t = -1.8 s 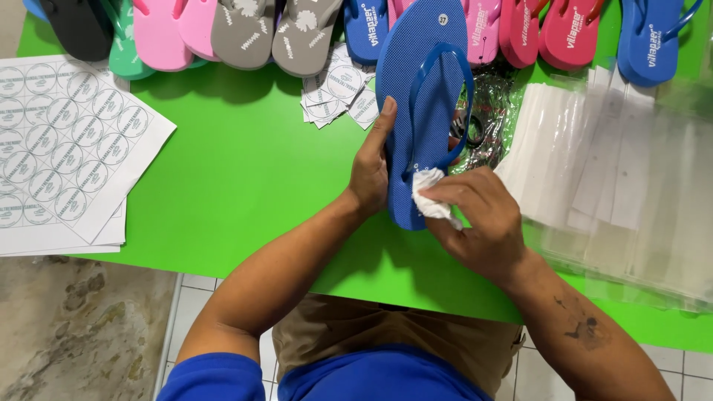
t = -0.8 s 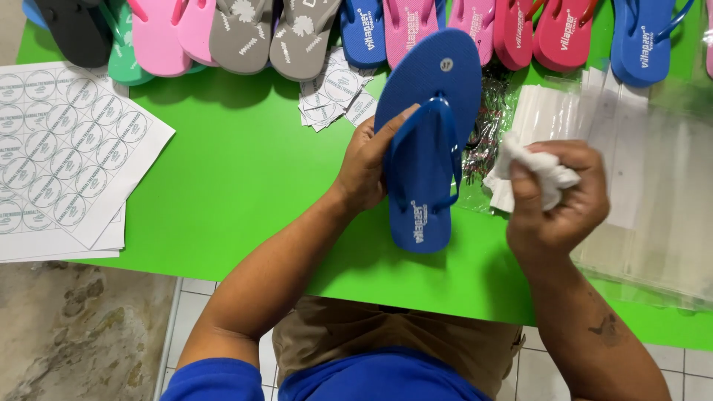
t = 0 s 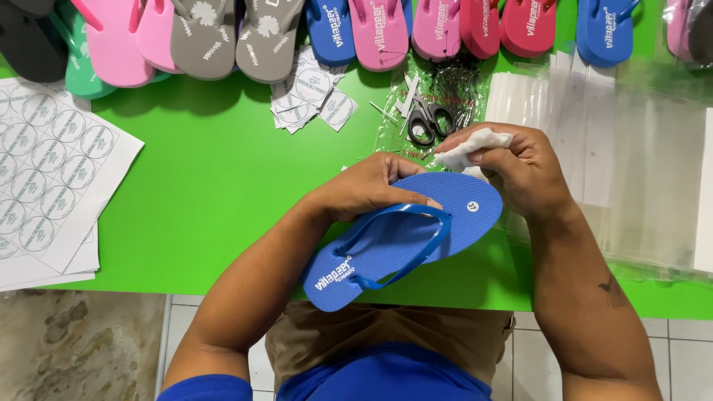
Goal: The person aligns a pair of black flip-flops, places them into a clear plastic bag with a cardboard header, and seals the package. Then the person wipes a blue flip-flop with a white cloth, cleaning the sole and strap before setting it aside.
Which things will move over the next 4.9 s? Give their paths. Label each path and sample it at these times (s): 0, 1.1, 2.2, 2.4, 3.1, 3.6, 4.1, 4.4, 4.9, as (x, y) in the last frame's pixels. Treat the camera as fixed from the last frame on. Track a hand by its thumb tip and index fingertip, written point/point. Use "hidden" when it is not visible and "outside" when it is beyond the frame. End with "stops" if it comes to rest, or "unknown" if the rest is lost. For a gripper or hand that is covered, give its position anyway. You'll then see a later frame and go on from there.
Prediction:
blue flip-flop: (399, 236) (401, 234) (394, 233) (392, 221) (393, 232) (390, 205) (387, 184) (377, 161) (339, 123)
crumpled white cloth: (472, 147) (466, 131) (483, 147) (494, 139) (477, 143) (495, 128) (464, 161) (420, 191) (416, 208)
left hand: (437, 209)/(441, 199) (438, 210)/(461, 158) (430, 196)/(441, 178) (425, 181)/(435, 162) (432, 186)/(441, 172) (418, 152)/(423, 140) (400, 123)/(400, 109) (378, 102)/(374, 89) (310, 74)/(306, 56)
right hand: (471, 155)/(451, 150) (468, 136)/(475, 119) (470, 154)/(458, 156) (480, 146)/(469, 143) (467, 149)/(457, 149) (480, 127)/(477, 118) (445, 149)/(454, 142) (408, 181)/(409, 175) (410, 212)/(404, 197)

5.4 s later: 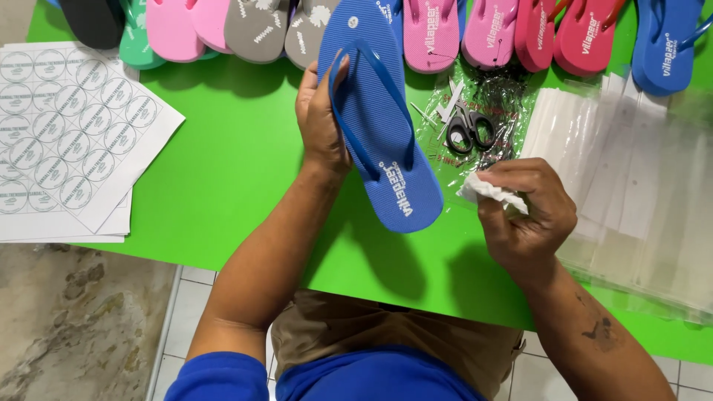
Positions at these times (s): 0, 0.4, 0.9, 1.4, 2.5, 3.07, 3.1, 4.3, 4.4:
blue flip-flop: (374, 116) (414, 192) (424, 215) (424, 173) (373, 79) (481, 97) (485, 103) (420, 244) (420, 244)
crumpled white cloth: (492, 192) (547, 150) (545, 143) (483, 180) (477, 179) (611, 140) (616, 141) (502, 151) (502, 159)
left hand: (343, 62)/(338, 56) (443, 138)/(453, 125) (469, 170)/(474, 159) (437, 109)/(433, 100) (305, 68)/(299, 63) (347, 112)/(383, 102) (333, 109)/(383, 99) (468, 217)/(468, 221) (468, 218)/(468, 221)
right hand: (478, 187)/(479, 183) (531, 148)/(530, 145) (524, 148)/(515, 140) (470, 172)/(475, 163) (461, 178)/(477, 174) (595, 116)/(615, 136) (598, 116)/(618, 135) (493, 164)/(495, 153) (488, 166)/(486, 158)

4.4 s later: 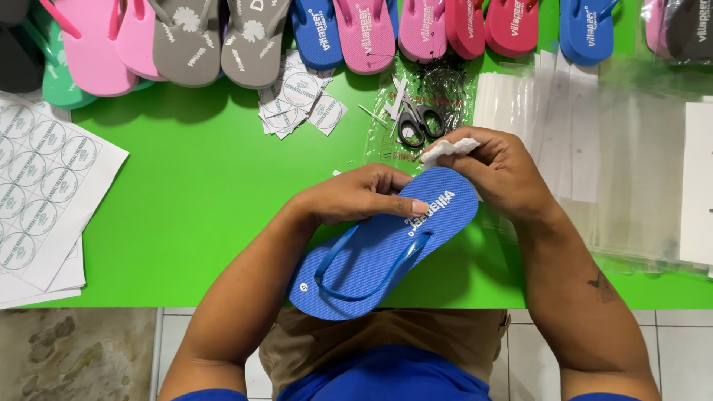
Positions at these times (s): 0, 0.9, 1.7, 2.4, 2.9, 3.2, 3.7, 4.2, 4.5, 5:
blue flip-flop: (384, 245) (376, 230) (376, 232) (370, 220) (377, 200) (374, 196) (367, 181) (349, 147) (326, 129) (303, 114)
crumpled white cloth: (449, 149) (464, 140) (458, 143) (471, 128) (461, 144) (464, 146) (422, 177) (416, 193) (414, 192) (388, 221)
left hand: (425, 212)/(428, 215) (421, 186)/(424, 184) (424, 188)/(425, 183) (413, 167)/(415, 161) (402, 136)/(403, 133) (397, 133)/(399, 129) (380, 115)/(383, 112) (325, 86)/(330, 75) (274, 82)/(276, 72) (230, 91)/(232, 81)
right hand: (437, 158)/(434, 151) (455, 142)/(441, 130) (450, 143)/(440, 132) (463, 129)/(465, 114) (446, 143)/(455, 134) (449, 144)/(464, 140) (416, 172)/(421, 167) (415, 196)/(411, 185) (409, 195)/(412, 184) (385, 221)/(387, 211)

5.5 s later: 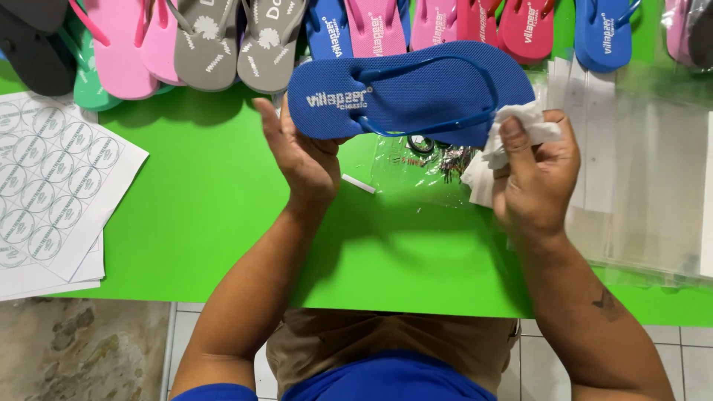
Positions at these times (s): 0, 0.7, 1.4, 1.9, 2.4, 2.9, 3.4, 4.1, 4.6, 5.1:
blue flip-flop: (410, 96) (397, 222) (390, 255) (388, 223) (387, 198) (370, 159) (354, 138) (377, 148) (403, 180) (309, 179)
crumpled white cloth: (519, 130) (468, 164) (447, 174) (492, 143) (469, 154) (427, 199) (442, 197) (467, 175) (490, 149) (484, 155)
left hand: (280, 96)/(319, 88) (423, 164)/(433, 176) (429, 220)/(415, 226) (414, 173)/(404, 184) (398, 141)/(390, 156) (359, 99)/(354, 121) (324, 83)/(328, 101) (348, 97)/(353, 113) (387, 124)/(382, 117) (278, 115)/(278, 108)
right hand: (507, 118)/(521, 128) (451, 164)/(464, 160) (441, 175)/(429, 165) (481, 151)/(474, 135) (452, 153)/(463, 144) (414, 202)/(414, 190) (429, 192)/(427, 192) (458, 167)/(460, 170) (486, 146)/(492, 143) (480, 146)/(484, 145)

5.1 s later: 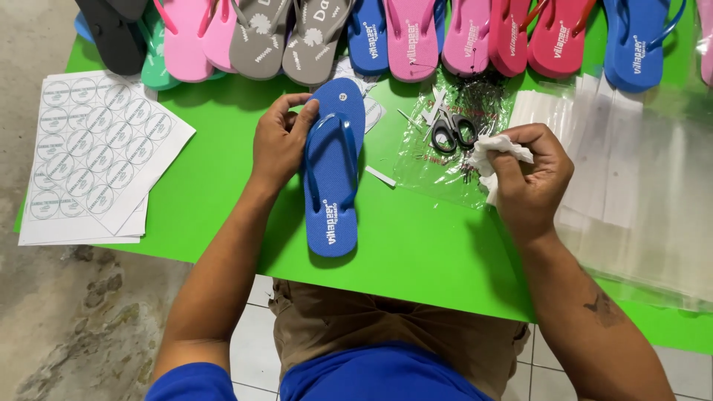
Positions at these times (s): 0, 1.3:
crumpled white cloth: (499, 153) (547, 115)
left hand: (312, 103)/(313, 98) (517, 204)/(508, 202)
right hand: (497, 144)/(500, 142) (538, 110)/(554, 114)

